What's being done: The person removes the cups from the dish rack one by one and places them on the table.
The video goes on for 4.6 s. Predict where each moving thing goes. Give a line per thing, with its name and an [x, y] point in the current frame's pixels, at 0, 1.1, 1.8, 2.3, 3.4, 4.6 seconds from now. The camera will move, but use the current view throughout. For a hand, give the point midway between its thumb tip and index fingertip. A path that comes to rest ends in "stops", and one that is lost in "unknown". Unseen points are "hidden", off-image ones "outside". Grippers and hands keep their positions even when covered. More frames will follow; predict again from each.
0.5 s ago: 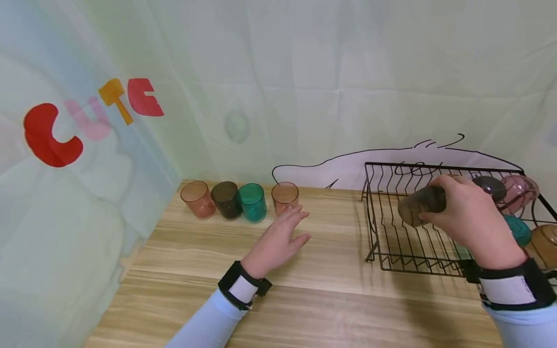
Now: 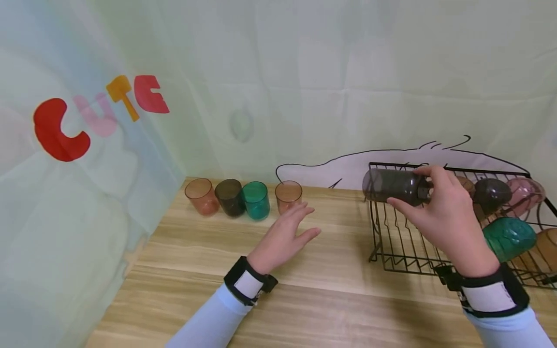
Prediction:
smoky gray translucent cup: [396, 187] [341, 197] [333, 203] [330, 206] [330, 200] [324, 201]
left hand: [306, 218] [309, 202] [308, 195] [312, 199] [320, 196] [304, 211]
right hand: [391, 187] [338, 204] [329, 214] [325, 219] [340, 214] [369, 206]

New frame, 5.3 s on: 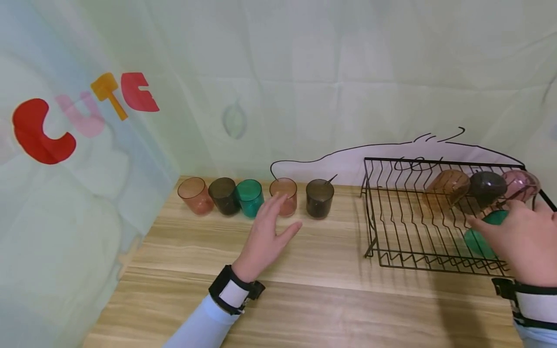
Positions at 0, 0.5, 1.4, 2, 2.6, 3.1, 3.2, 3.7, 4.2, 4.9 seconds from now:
teal translucent cup: [488, 233] [486, 233] [474, 229] [432, 205] [374, 199] [356, 199] [350, 201] [339, 202] [333, 206] [325, 212]
left hand: [284, 208] [286, 212] [287, 220] [290, 219] [298, 215] [306, 211] [307, 210] [309, 209] [307, 203] [304, 204]
right hand: [480, 209] [485, 214] [468, 217] [424, 196] [367, 195] [350, 197] [347, 198] [335, 204] [328, 213] [319, 224]

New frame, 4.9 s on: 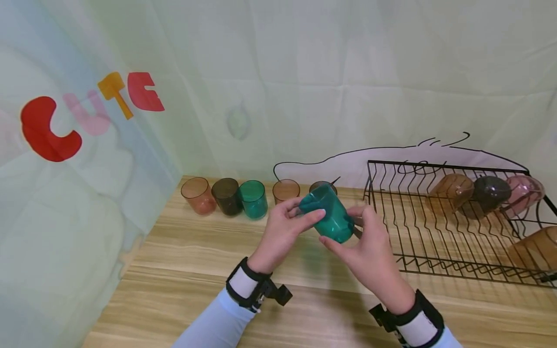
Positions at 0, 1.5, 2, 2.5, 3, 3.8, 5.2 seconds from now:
teal translucent cup: [329, 214] [210, 219] [193, 223] stops
amber translucent cup: [451, 192] [451, 192] [451, 192] [451, 192] [451, 192] [449, 191] [425, 187]
left hand: [308, 205] [198, 213] [183, 216] [179, 217] [185, 199] [294, 217] [301, 226]
right hand: [322, 226] [362, 214] [368, 212] [369, 211] [394, 196] [427, 176] [415, 182]

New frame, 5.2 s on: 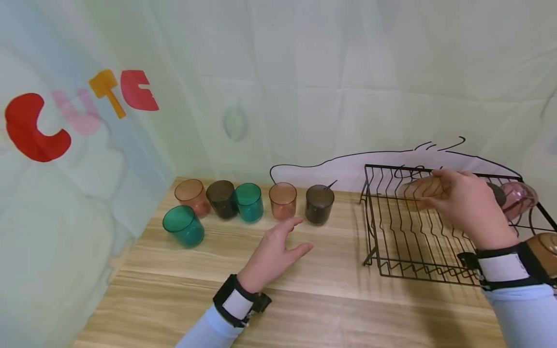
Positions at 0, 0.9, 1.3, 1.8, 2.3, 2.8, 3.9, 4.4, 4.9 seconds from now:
amber translucent cup: [424, 191] [371, 193] [345, 204] [330, 210] [325, 215] [320, 220] [305, 226] [244, 231] [218, 229]
left hand: [297, 230] [293, 217] [292, 211] [298, 206] [300, 205] [304, 206] [288, 213] [231, 222] [206, 220]
right hand: [412, 187] [367, 201] [343, 212] [329, 222] [323, 228] [316, 236] [314, 235] [329, 228] [336, 227]

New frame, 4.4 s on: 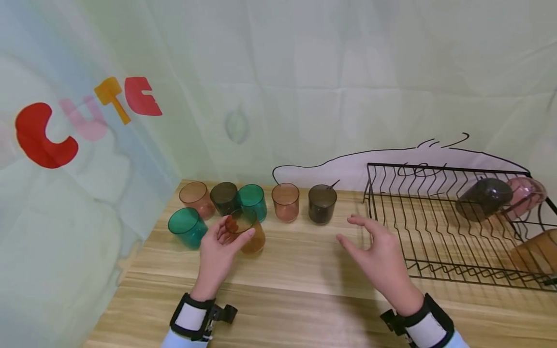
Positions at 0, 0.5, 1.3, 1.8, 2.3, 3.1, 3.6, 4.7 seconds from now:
amber translucent cup: [246, 231] [221, 230] stops
smoky gray translucent cup: [486, 198] [486, 198] [486, 198] [486, 198] [479, 198] [472, 197] [470, 199] [451, 199]
left hand: [234, 222] [210, 221] [209, 221] [209, 216] [231, 204] [300, 218] stops
right hand: [332, 227] [338, 226] [340, 225] [365, 206] [432, 174] [459, 176] [457, 188] [443, 194]

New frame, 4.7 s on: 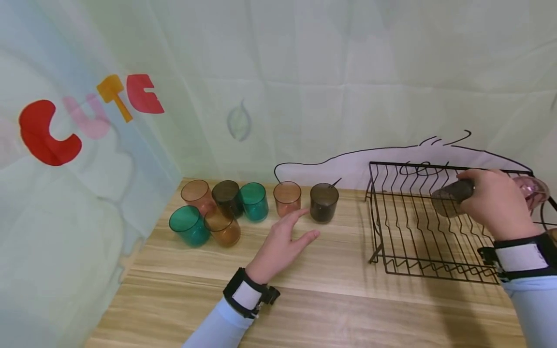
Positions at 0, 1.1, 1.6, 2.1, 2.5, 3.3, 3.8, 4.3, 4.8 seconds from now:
smoky gray translucent cup: [453, 197] [381, 193] [362, 196] [350, 203] [341, 207] [334, 207] [315, 208] [279, 219] [262, 223]
left hand: [302, 219] [305, 212] [307, 206] [314, 202] [315, 200] [316, 200] [300, 201] [267, 212] [252, 218]
right hand: [446, 193] [374, 194] [357, 204] [344, 212] [336, 218] [330, 223] [333, 221] [340, 216] [338, 217]

